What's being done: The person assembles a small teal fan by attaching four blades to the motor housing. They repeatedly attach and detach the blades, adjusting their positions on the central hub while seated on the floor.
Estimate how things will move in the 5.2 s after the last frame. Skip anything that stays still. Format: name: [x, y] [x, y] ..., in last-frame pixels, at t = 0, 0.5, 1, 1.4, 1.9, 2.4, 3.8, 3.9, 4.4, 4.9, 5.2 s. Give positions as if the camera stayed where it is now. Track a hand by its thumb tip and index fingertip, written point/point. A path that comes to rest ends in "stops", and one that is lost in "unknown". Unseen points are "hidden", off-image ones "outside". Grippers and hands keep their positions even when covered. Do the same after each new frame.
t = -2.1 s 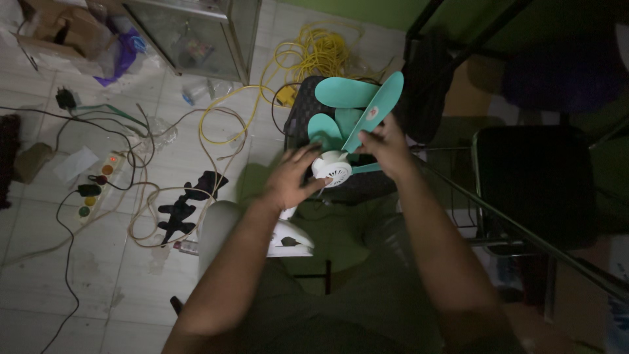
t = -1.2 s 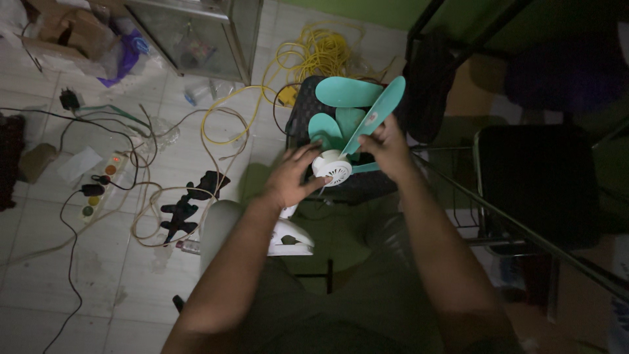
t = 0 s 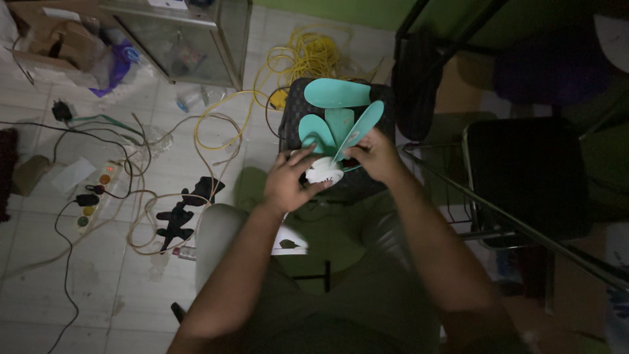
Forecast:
teal fan blade with sticker: [359, 131] [359, 131] [356, 132] [354, 132] [356, 135] [357, 140] [354, 126] [357, 127] [358, 116] [365, 137] [362, 146]
rounded teal fan blade: [336, 93] [336, 93] [336, 93] [336, 93] [336, 93] [329, 93] [411, 74] [423, 76] [436, 112] [385, 125] [395, 131]
left hand: [326, 187]/[322, 159] [327, 186]/[321, 160] [327, 185]/[320, 159] [325, 184]/[320, 158] [327, 186]/[320, 157] [328, 188]/[320, 158] [328, 183]/[321, 155] [328, 183]/[322, 156] [325, 181]/[320, 150] [326, 181]/[328, 159] [329, 176]/[309, 148]
right hand: [348, 151]/[350, 137] [346, 152]/[349, 138] [345, 152]/[347, 135] [342, 151]/[344, 136] [364, 110]/[358, 96] [351, 100]/[352, 76] [395, 100]/[407, 89] [402, 106]/[413, 92] [400, 129]/[395, 116] [366, 145]/[364, 136] [372, 146]/[371, 138]

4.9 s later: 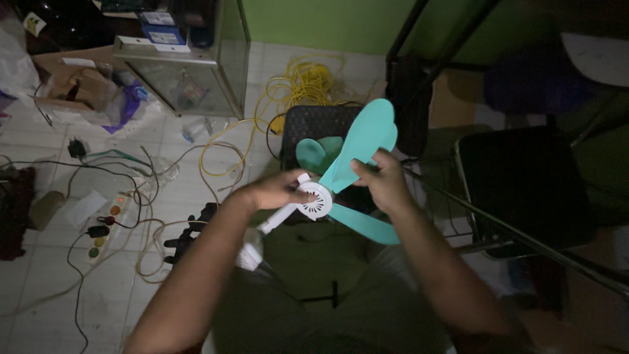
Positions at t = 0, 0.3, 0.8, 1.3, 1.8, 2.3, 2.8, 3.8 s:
small white and teal clip fan body: [313, 200] [309, 190] [310, 184] [313, 185] [325, 185] stops
teal fan blade with sticker: [352, 155] [350, 164] [352, 166] [354, 175] [381, 191] [376, 192] stops
rounded teal fan blade: [368, 143] [377, 148] [383, 159] [397, 165] [412, 116] [368, 126] [366, 126] [364, 129]
left hand: [316, 200]/[320, 179] [320, 195]/[301, 169] [331, 197]/[298, 169] [331, 196]/[306, 163] [343, 201]/[323, 159] [340, 200]/[324, 159] [339, 199]/[323, 157] [341, 202]/[318, 156]
right hand: [353, 163]/[352, 154] [359, 163]/[358, 156] [365, 168]/[365, 162] [378, 181]/[378, 172] [396, 146]/[401, 140] [355, 147]/[357, 144] [352, 145]/[354, 140] [347, 153]/[352, 143]

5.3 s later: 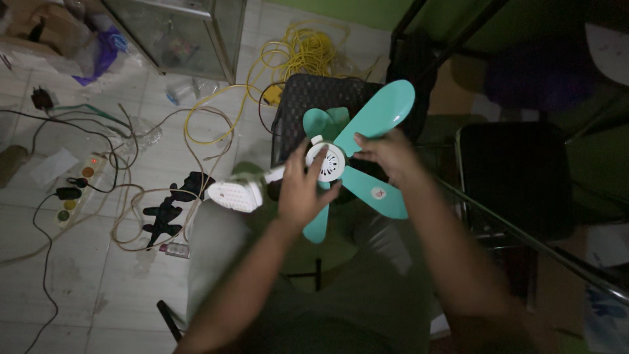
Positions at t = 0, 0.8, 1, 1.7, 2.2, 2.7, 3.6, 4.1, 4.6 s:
teal fan blade with sticker: [376, 193] [348, 222] [344, 224] [332, 230] [317, 227] [311, 223] stops
rounded teal fan blade: [376, 117] [385, 156] [387, 165] [387, 185] [383, 194] [381, 202] [379, 205] stops
teal fan blade with broken tip: [338, 119] [338, 119] [338, 119] [338, 119] [392, 111] [387, 118] [386, 123] [383, 125] [390, 126]
left hand: [338, 185]/[325, 144] [314, 186]/[328, 164] [310, 188]/[330, 166] [317, 186]/[333, 171] [316, 183]/[336, 165] stops
right hand: [357, 137]/[357, 131] [354, 167]/[357, 157] [365, 186]/[361, 176] [350, 138]/[357, 130] [387, 131]/[393, 123] [369, 142]/[371, 133] [365, 150]/[370, 137] [358, 152]/[358, 144] [353, 154]/[353, 146]

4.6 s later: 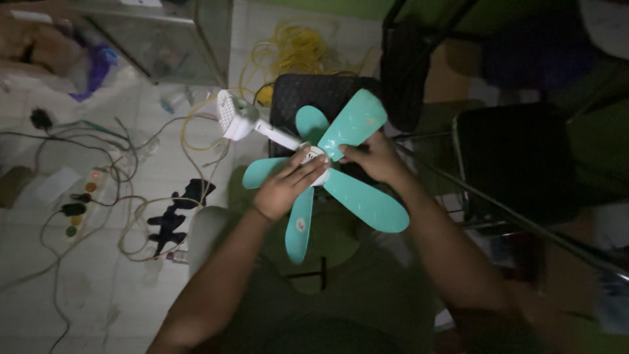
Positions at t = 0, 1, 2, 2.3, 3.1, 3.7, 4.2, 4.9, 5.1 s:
small white and teal clip fan body: [313, 164] [309, 170] [310, 172] [316, 171] [326, 172] [328, 172] stops
teal fan blade with sticker: [299, 225] [301, 239] hidden hidden [269, 210] stops
rounded teal fan blade: [368, 201] [363, 207] [353, 226] [351, 227] [347, 234] [344, 236] stops
teal fan blade with broken tip: [353, 124] [345, 124] [358, 148] [366, 153] [383, 171] [385, 177] [384, 178] [386, 182] [386, 184]
rounded teal fan blade: [312, 124] [312, 124] [326, 127] [367, 110] [369, 109] [362, 117] stops
left hand: [307, 177]/[326, 163] [320, 190]/[319, 161] [316, 199]/[323, 175] [316, 192]/[328, 179] [331, 198]/[342, 186] stops
right hand: [342, 150]/[342, 142] [338, 150]/[333, 140] [344, 145]/[349, 132] [374, 136]/[375, 125] [360, 127]/[359, 120] [355, 136]/[352, 129] [350, 138]/[347, 131] [353, 141]/[349, 136] [353, 143]/[347, 136]

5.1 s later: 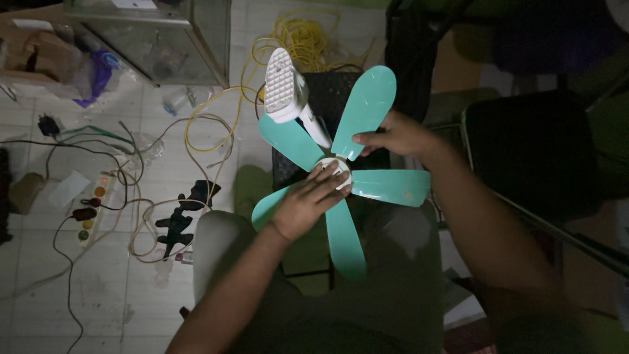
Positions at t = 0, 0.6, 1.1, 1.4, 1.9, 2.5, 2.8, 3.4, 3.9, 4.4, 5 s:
small white and teal clip fan body: [332, 176] [332, 175] [329, 172] [330, 169] [334, 172] [331, 169] [330, 164] [312, 156] [320, 145] [333, 120] [338, 119]
teal fan blade with sticker: [268, 209] [270, 209] [273, 209] [274, 210] [274, 208] hidden hidden hidden [273, 222] [274, 173] [242, 122]
rounded teal fan blade: [346, 240] [346, 240] [346, 238] [349, 236] [350, 236] [352, 238] [350, 236] [268, 217] [218, 127] [260, 48] [312, 51]
teal fan blade with broken tip: [391, 187] [390, 187] [387, 178] [388, 172] [391, 178] [390, 166] [387, 150] [328, 79] [312, 50] [360, 41] [389, 81]
rounded teal fan blade: [365, 112] [358, 117] [351, 115] [350, 115] [356, 116] [352, 111] [347, 106] [361, 103] [381, 100] [402, 119] [427, 168]
left hand: [333, 197]/[350, 187] [331, 198]/[347, 187] [325, 195]/[347, 184] [326, 195]/[348, 182] [330, 196]/[352, 186] [328, 195]/[349, 179] [332, 196]/[347, 175] [315, 184]/[299, 140] [307, 160]/[299, 117] [318, 121]/[299, 100] [311, 124]/[310, 113]
right hand: [356, 141]/[351, 134] [351, 144]/[345, 139] [361, 167]/[358, 159] [360, 182]/[354, 172] [347, 175]/[346, 173] [354, 180]/[350, 166] [360, 180]/[346, 159] [346, 182]/[343, 142] [363, 177]/[362, 150] [355, 151]/[358, 129] [340, 124]/[356, 118]

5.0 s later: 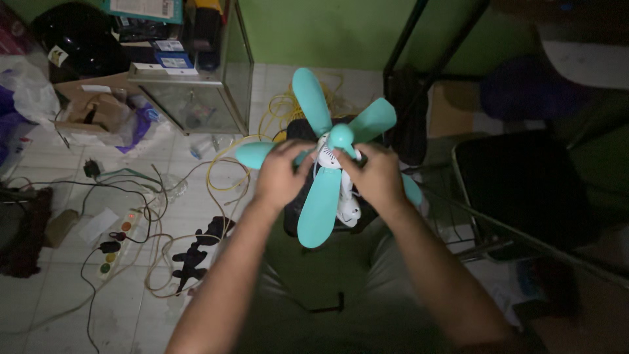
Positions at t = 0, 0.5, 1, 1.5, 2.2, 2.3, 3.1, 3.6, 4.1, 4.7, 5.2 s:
teal fan blade with sticker: [258, 154] [274, 148] [274, 147] [280, 142] [287, 135] [288, 133] [279, 136] [273, 139] [275, 130] [278, 125] [299, 97]
rounded teal fan blade: [312, 100] [314, 96] [313, 97] [325, 96] [344, 96] [345, 95] [342, 98] [331, 91] [335, 84] [346, 90] [371, 99]
teal fan blade with broken tip: [374, 120] [374, 120] [371, 121] [381, 126] [390, 141] [391, 140] [389, 144] [383, 131] [385, 126] [375, 142] [360, 155]
rounded teal fan blade: [411, 189] [409, 191] [403, 191] [403, 194] [368, 217] [369, 217] [370, 222] [364, 188] [366, 185] [361, 201] [330, 205]
left hand: [312, 156]/[312, 147] [304, 193]/[302, 180] [295, 202]/[295, 198] [278, 235]/[284, 219] [349, 257]/[354, 233] [342, 254]/[348, 228] [344, 186]/[359, 137] [341, 179]/[351, 138] [336, 175]/[347, 118] [341, 155]/[342, 127] [332, 154]/[342, 130]
right hand: [336, 154]/[349, 150] [331, 156]/[342, 156] [330, 156]/[338, 155] [329, 155]/[338, 150] [328, 157]/[336, 153] [328, 159]/[337, 156] [333, 169]/[345, 166] [359, 180]/[373, 162] [357, 175]/[360, 161] [384, 149]/[385, 132] [357, 152]/[359, 140]

